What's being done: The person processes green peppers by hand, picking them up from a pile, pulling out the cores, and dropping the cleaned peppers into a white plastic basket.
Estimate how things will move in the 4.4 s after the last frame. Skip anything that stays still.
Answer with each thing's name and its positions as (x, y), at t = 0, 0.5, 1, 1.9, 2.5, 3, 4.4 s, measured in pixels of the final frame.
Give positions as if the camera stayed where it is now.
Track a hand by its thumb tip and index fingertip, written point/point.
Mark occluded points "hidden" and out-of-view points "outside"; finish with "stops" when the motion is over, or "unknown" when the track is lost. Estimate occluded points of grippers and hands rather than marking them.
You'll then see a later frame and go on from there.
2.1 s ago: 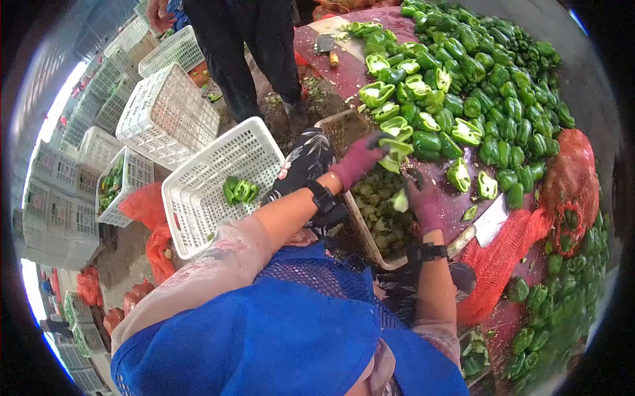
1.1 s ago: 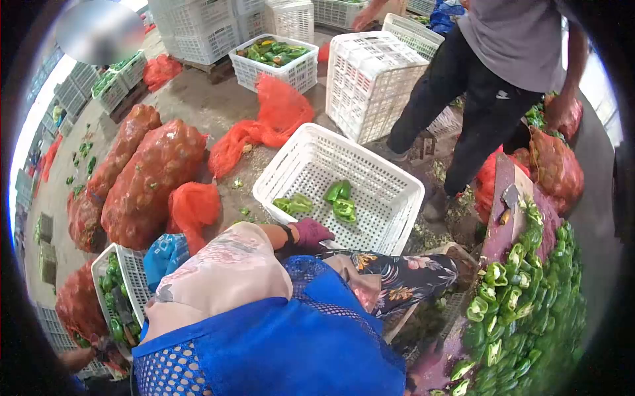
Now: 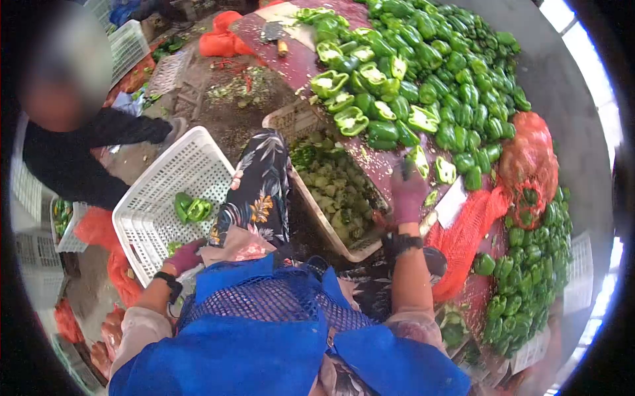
green pepper half: (419, 162) (407, 167) (385, 168) (376, 176) (362, 176) (196, 202) (196, 202)
green pepper half: (446, 170) (446, 170) (446, 170) (446, 170) (446, 170) (442, 167) (350, 174)
left hand: (204, 258)/(204, 241) (244, 147)/(242, 118) (395, 179)/(392, 160) (382, 193)/(394, 171) (345, 182)/(375, 158) (203, 176)/(192, 154) (351, 155)/(362, 152)
right hand: (397, 168)/(403, 162) (404, 174)/(423, 152) (383, 183)/(393, 166) (370, 184)/(378, 171) (383, 172)/(393, 159) (447, 176)/(453, 158) (375, 172)/(372, 165)

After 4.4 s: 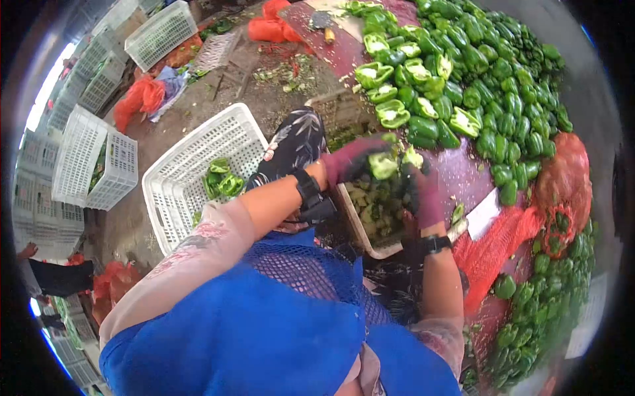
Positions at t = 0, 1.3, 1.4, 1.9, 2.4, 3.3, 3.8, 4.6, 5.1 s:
green pepper half: (392, 115) (392, 115) (396, 113) (376, 159) (389, 176) hidden hidden hidden hidden
green pepper half: (423, 132) (423, 132) (423, 132) (423, 132) (423, 132) (423, 132) (423, 126) (381, 178) (388, 175)
left hand: (386, 143)/(398, 142) (251, 129)/(246, 108) (249, 126)/(244, 103) (350, 144)/(365, 143) (373, 177)/(388, 156) (361, 184)/(389, 178) (235, 133)/(235, 118) (372, 155)/(388, 161) (382, 185)/(390, 160)
right hand: (409, 165)/(408, 159) (374, 117)/(390, 104) (378, 122)/(394, 106) (359, 173)/(364, 142) (381, 191)/(396, 164) (378, 192)/(387, 174) (407, 133)/(432, 120) (396, 178)/(407, 174) (382, 187)/(406, 176)

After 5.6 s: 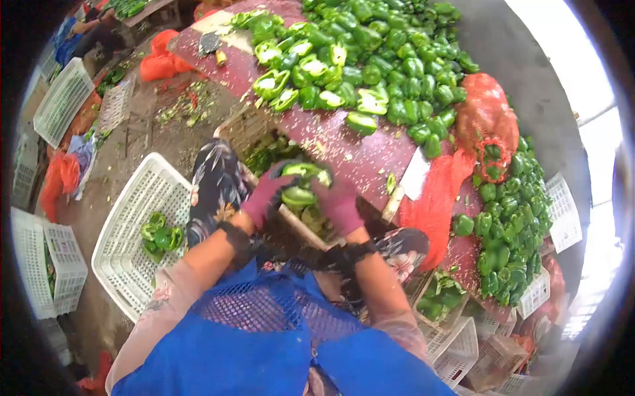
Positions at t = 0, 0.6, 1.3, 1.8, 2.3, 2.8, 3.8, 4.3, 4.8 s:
green pepper half: (303, 184) (300, 171) hidden hidden hidden hidden hidden hidden hidden
green pepper half: (361, 123) (361, 123) (359, 124) (375, 132) (324, 159) (311, 181) (200, 141) (169, 190) hidden
green pepper half: (372, 102) (372, 102) (372, 102) (372, 102) (372, 102) (372, 102) (372, 102) (372, 101) (353, 126)
left hand: (295, 178)/(300, 163) (279, 185)/(302, 159) (171, 188)/(161, 175) (161, 193)/(156, 185) (292, 162)/(275, 125) (307, 183)/(317, 157) (195, 153)/(200, 120) (174, 190)/(162, 173) (181, 153)/(172, 137)
right hand: (313, 180)/(319, 169) (311, 183)/(319, 162) (360, 131)/(366, 117) (375, 134)/(381, 120) (328, 163)/(320, 146) (327, 174)/(324, 162) (320, 177)/(327, 162) (369, 110)/(384, 102) (346, 136)/(356, 118)

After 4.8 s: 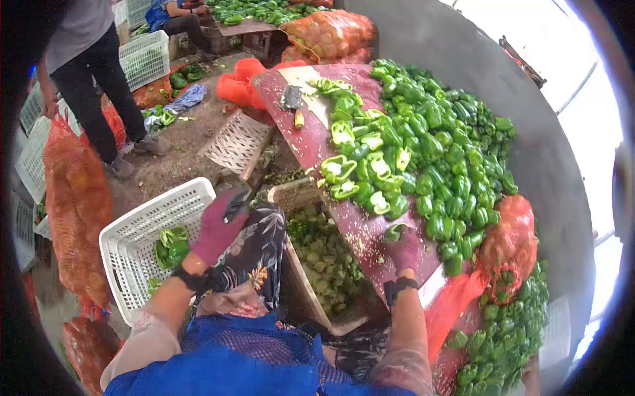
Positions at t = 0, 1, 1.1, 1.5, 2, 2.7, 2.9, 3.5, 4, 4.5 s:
green pepper half: (395, 234) (355, 273) (357, 282) (325, 246) (314, 237) (234, 232) (234, 232) hidden hidden hidden
green pepper half: (397, 207) (397, 207) (397, 207) (397, 207) (397, 207) (373, 202) (374, 215) (349, 263) (336, 263) (334, 239)
left hand: (245, 211)/(242, 191) (362, 293)/(370, 266) (366, 297)/(373, 272) (325, 230)/(331, 232) (315, 244)/(327, 222) (216, 235)/(213, 220) (214, 225)/(212, 210) (349, 268)/(353, 258) (336, 264)/(341, 261) (320, 257)/(340, 241)
right hand: (386, 240)/(400, 227) (355, 275)/(357, 266) (359, 276)/(359, 268) (370, 279)/(366, 264) (350, 283)/(354, 274) (381, 207)/(382, 190) (373, 218)/(386, 202) (345, 279)/(363, 252) (342, 274)/(356, 261) (346, 280)/(354, 269)

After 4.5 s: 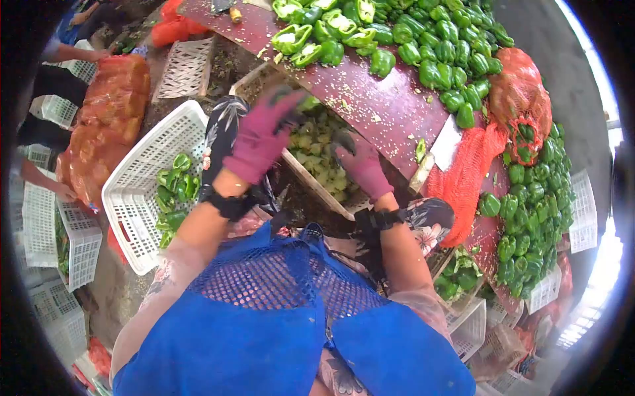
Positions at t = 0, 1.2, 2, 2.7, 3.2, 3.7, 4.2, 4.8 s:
green pepper half: (331, 52) (353, 108) (345, 125) (352, 120) (344, 130) (326, 116) (323, 76) hidden
left hand: (288, 127)/(301, 98) (356, 114)/(371, 97) (359, 135)/(351, 108) (362, 134)/(353, 108) (357, 137)/(349, 124) (333, 112)/(329, 106) (311, 91)/(334, 63) (178, 142)/(177, 127)
right hand: (338, 149)/(344, 134) (371, 110)/(365, 102) (354, 136)/(366, 113) (365, 134)/(381, 108) (361, 147)/(375, 126) (389, 112)/(375, 112) (350, 137)/(358, 122) (345, 116)/(353, 92)

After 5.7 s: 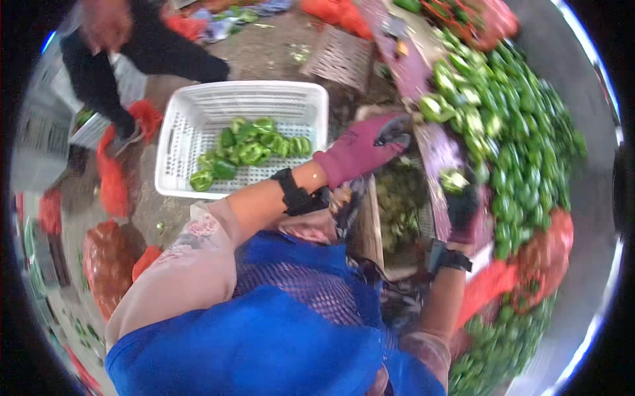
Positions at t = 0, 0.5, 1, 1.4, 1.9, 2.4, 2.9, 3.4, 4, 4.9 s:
green pepper half: (453, 181) (423, 220) (420, 223) (407, 214) hidden hidden hidden hidden hidden hidden
large green pepper half: (436, 108) (436, 108) (436, 108) (436, 108) (436, 108) (435, 108) (447, 147) (452, 205) (457, 177) hidden
left hand: (398, 147)/(400, 123) (425, 210)/(431, 201) (420, 223)/(425, 215) (412, 213)/(423, 204) (328, 110)/(344, 100) (441, 98)/(441, 80) (447, 142)/(446, 129) (453, 219)/(475, 203) (457, 189)/(470, 171) (483, 200)/(499, 176)
right hand: (456, 185)/(458, 168) (422, 235)/(443, 221) (414, 234)/(430, 222) (439, 230)/(434, 226) (428, 234)/(435, 228) (454, 206)/(457, 197) (448, 197)/(441, 190) (449, 210)/(445, 201) (449, 225)/(455, 219) (472, 216)/(474, 214)

